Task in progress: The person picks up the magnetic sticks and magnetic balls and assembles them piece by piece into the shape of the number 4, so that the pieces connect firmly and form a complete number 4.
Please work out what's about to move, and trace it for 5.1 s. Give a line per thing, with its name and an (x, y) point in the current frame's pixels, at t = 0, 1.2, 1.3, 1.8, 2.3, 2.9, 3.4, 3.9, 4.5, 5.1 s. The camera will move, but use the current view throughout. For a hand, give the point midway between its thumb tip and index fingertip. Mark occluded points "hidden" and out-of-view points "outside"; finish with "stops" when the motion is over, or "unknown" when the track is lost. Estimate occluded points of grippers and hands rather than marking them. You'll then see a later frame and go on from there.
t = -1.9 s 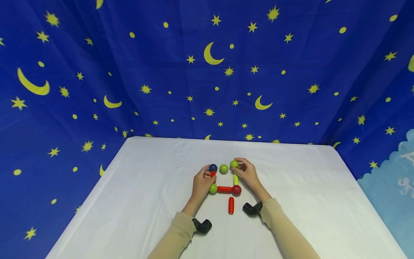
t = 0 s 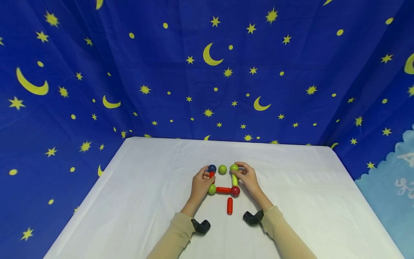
right hand: (232, 168) (234, 168) (235, 168) (240, 171) (242, 178) (235, 193) (226, 202) (223, 210) (224, 211) (230, 209)

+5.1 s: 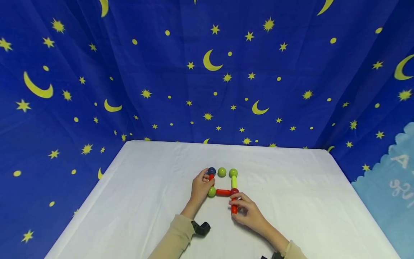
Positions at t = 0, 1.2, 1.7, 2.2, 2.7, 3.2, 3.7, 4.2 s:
right hand: (229, 210) (233, 199) (232, 186) (223, 174) (220, 167) stops

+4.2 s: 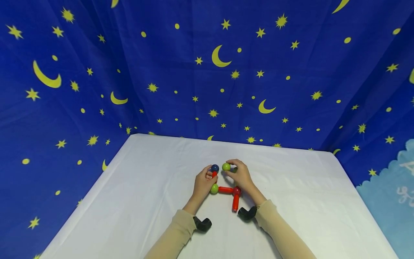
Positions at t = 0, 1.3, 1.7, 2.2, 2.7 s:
green magnetic ball: (226, 167) (233, 190) (234, 199) (235, 209) (236, 215)
right hand: (224, 167) (230, 191) (231, 200) (233, 210) (232, 216)

